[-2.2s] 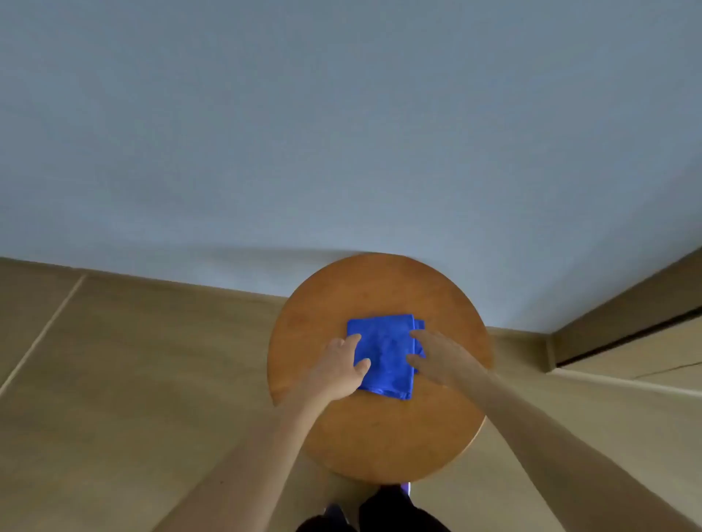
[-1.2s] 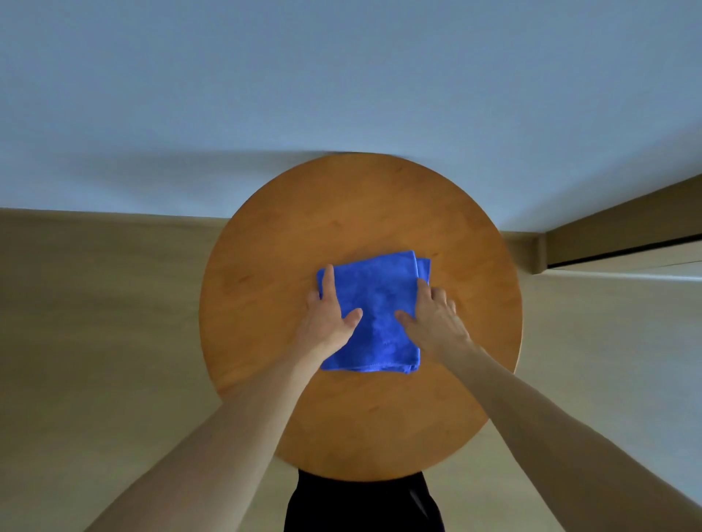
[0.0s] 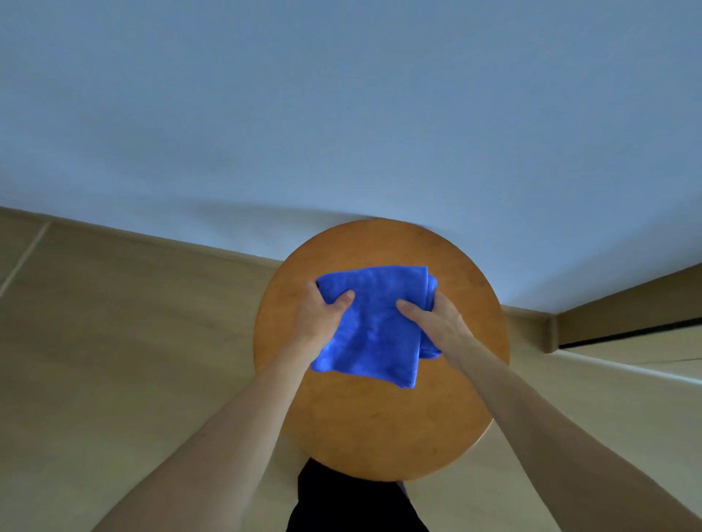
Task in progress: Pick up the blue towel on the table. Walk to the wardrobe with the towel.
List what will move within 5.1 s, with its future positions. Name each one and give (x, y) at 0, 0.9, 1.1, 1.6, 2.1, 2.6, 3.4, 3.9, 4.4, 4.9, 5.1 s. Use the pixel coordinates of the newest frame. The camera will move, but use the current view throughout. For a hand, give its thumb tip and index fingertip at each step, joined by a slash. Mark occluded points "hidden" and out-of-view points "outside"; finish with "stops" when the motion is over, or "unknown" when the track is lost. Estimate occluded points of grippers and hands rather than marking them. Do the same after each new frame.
blue towel: (375, 325) (58, 375) outside outside outside outside outside outside outside outside outside
left hand: (351, 290)/(331, 287) outside outside outside outside outside outside outside outside outside outside
right hand: (398, 301)/(406, 300) (35, 324)/(56, 337) outside outside outside outside outside outside outside outside outside

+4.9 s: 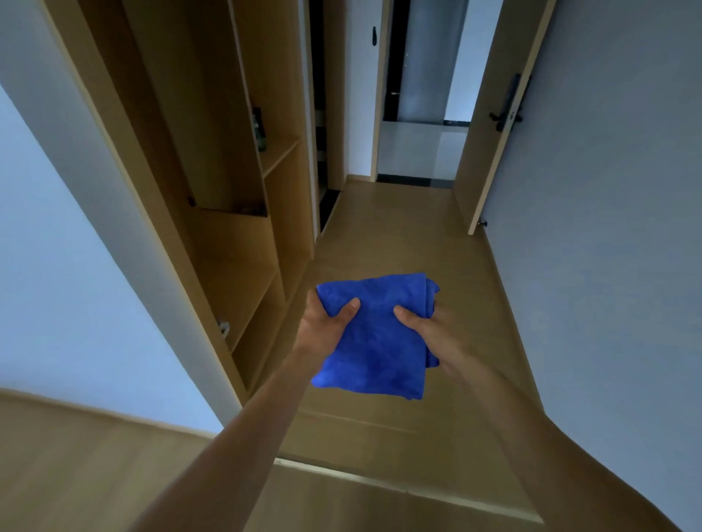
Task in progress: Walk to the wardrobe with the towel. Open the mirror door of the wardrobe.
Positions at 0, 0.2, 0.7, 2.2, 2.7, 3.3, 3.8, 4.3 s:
blue towel: (375, 336) (369, 303) (373, 235) (325, 166) (324, 158) (289, 158) (279, 147) (274, 135)
framed mirror door: (200, 101) (200, 101) (200, 101) (200, 101) (200, 101) (200, 101) (200, 101) (187, 70)
left hand: (355, 296)/(327, 289) (348, 267)/(324, 267) (355, 217)/(334, 219) (306, 152)/(300, 157) (305, 146)/(299, 149) (266, 138)/(263, 148) (257, 122)/(260, 135) (251, 104)/(241, 101)
right hand: (395, 303)/(398, 301) (388, 271)/(388, 275) (386, 209)/(386, 213) (331, 148)/(330, 149) (327, 143)/(329, 140) (292, 146)/(292, 145) (271, 133)/(265, 134) (255, 104)/(242, 100)

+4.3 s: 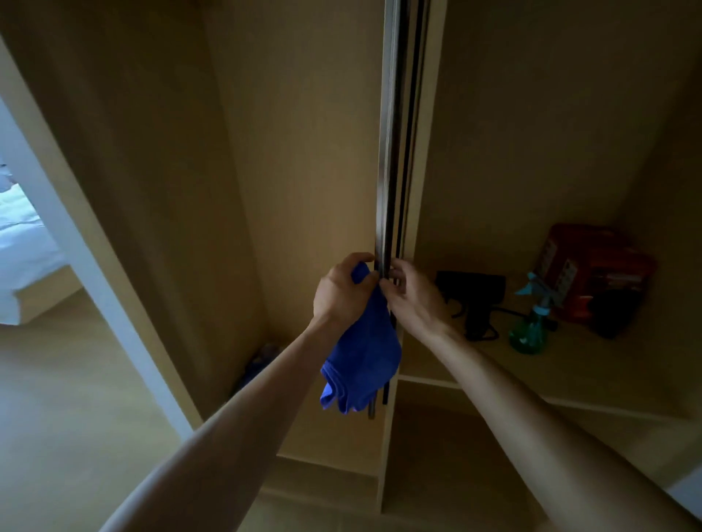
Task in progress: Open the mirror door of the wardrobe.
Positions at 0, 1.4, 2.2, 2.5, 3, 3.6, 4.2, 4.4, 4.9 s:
blue towel: (363, 346) (350, 413) (355, 497) (375, 513) (449, 502) (469, 449) (396, 420) (365, 415) (306, 391)
framed mirror door: (386, 176) (395, 175) (388, 201) (391, 202) (405, 186) (407, 186) (392, 194) (394, 195) (400, 195)
left hand: (372, 268)/(372, 254) (369, 308)/(374, 314) (379, 362)/(382, 370) (395, 371)/(397, 379) (463, 363)/(462, 363) (493, 330)/(493, 326) (394, 309)/(390, 306) (353, 310)/(341, 307) (288, 294)/(264, 271)
right hand: (383, 274)/(390, 255) (381, 291)/(384, 294) (390, 340)/(391, 341) (407, 347)/(406, 342) (464, 341)/(462, 330) (513, 306)/(498, 313) (514, 278)/(503, 292) (514, 276)/(503, 291) (514, 275)/(502, 285)

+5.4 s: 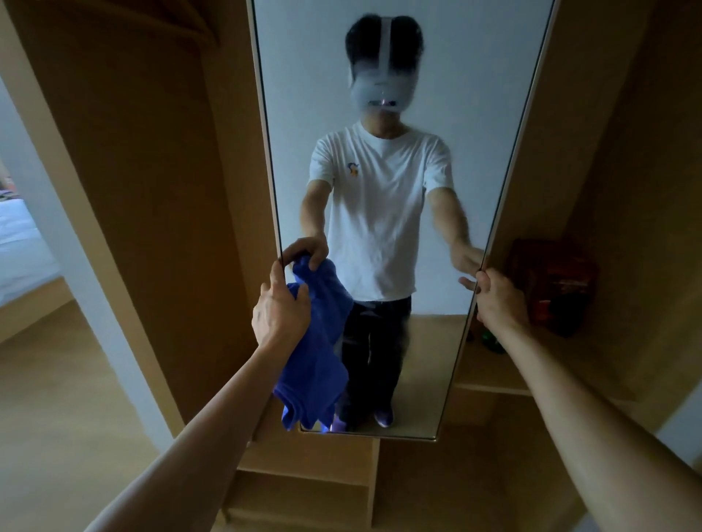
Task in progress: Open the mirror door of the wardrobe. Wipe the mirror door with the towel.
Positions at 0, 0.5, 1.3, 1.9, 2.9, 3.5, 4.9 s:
blue towel: (311, 364) (310, 348) (339, 355) (372, 340) (357, 268) (348, 241) (386, 98)
framed mirror door: (389, 203) (391, 195) (390, 198) (382, 67) stops
left hand: (301, 283)/(278, 261) (302, 273)/(283, 249) (331, 279)/(323, 266) (357, 254)/(357, 233) (306, 206)/(326, 209) (301, 179)/(342, 200) (379, 49)/(375, 36)
right hand: (480, 270)/(471, 279) (478, 263)/(471, 276) (457, 313)/(468, 300) (384, 294)/(393, 315) (383, 224)/(394, 214) (354, 168)/(335, 185) (391, 6)/(375, 45)

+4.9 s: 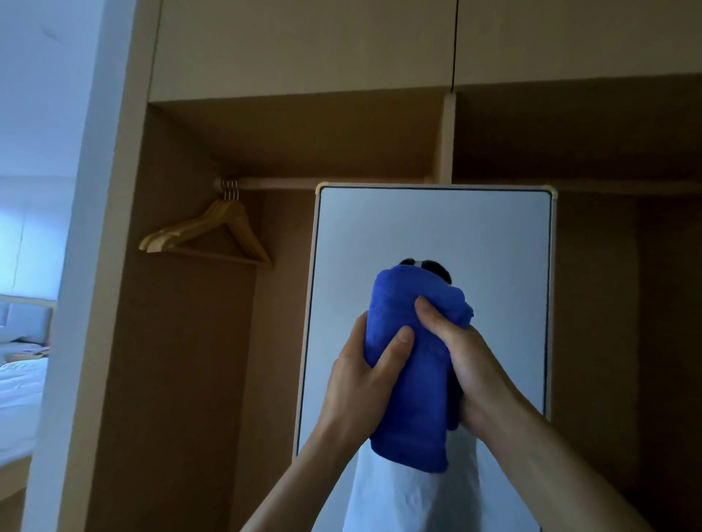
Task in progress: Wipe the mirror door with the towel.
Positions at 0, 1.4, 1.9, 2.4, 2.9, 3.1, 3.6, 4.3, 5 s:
blue towel: (415, 364) (353, 201) (354, 251) (346, 206) (358, 250) (383, 197) (392, 254) (425, 256) (454, 226)
left hand: (408, 329)/(404, 313) (314, 233)/(317, 206) (306, 245)/(313, 217) (300, 251)/(311, 222) (300, 242)/(316, 227) (307, 245)/(314, 224) (318, 257)/(317, 224) (334, 260)/(307, 231) (344, 262)/(307, 239)
right hand: (418, 299)/(403, 311) (338, 199)/(331, 167) (344, 272)/(331, 227) (335, 204)/(323, 172) (342, 259)/(329, 223) (379, 195)/(361, 168) (380, 259)/(367, 237) (416, 260)/(398, 237) (448, 223)/(429, 196)

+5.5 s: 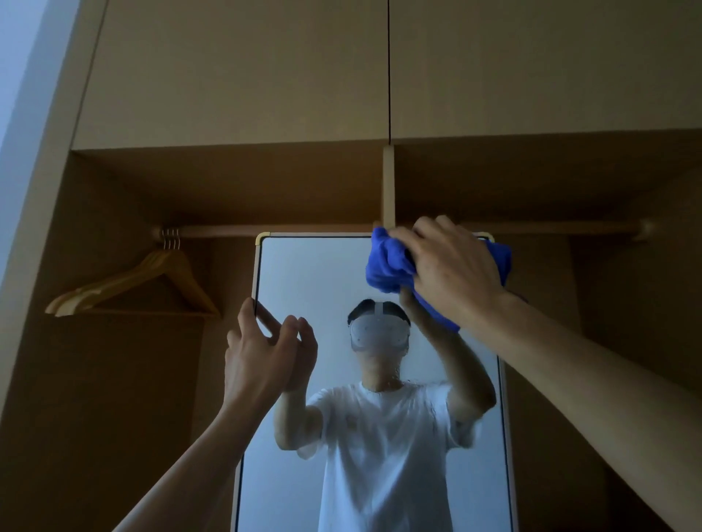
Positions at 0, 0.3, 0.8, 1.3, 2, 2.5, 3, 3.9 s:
blue towel: (419, 269) (426, 270) (440, 295) (470, 308) (498, 276) (503, 328) (494, 291) (336, 290)
left hand: (292, 314)/(248, 294) (294, 315)/(247, 295) (293, 313)/(247, 293) (295, 314)/(248, 293) (296, 318)/(247, 294) (293, 316)/(247, 293) (290, 301)/(250, 277) (252, 297)/(257, 273)
right hand: (415, 260)/(394, 234) (420, 267)/(400, 243) (430, 294)/(411, 266) (462, 309)/(444, 285) (491, 261)/(494, 246) (470, 294)/(485, 286) (479, 252)/(510, 245) (319, 252)/(343, 243)

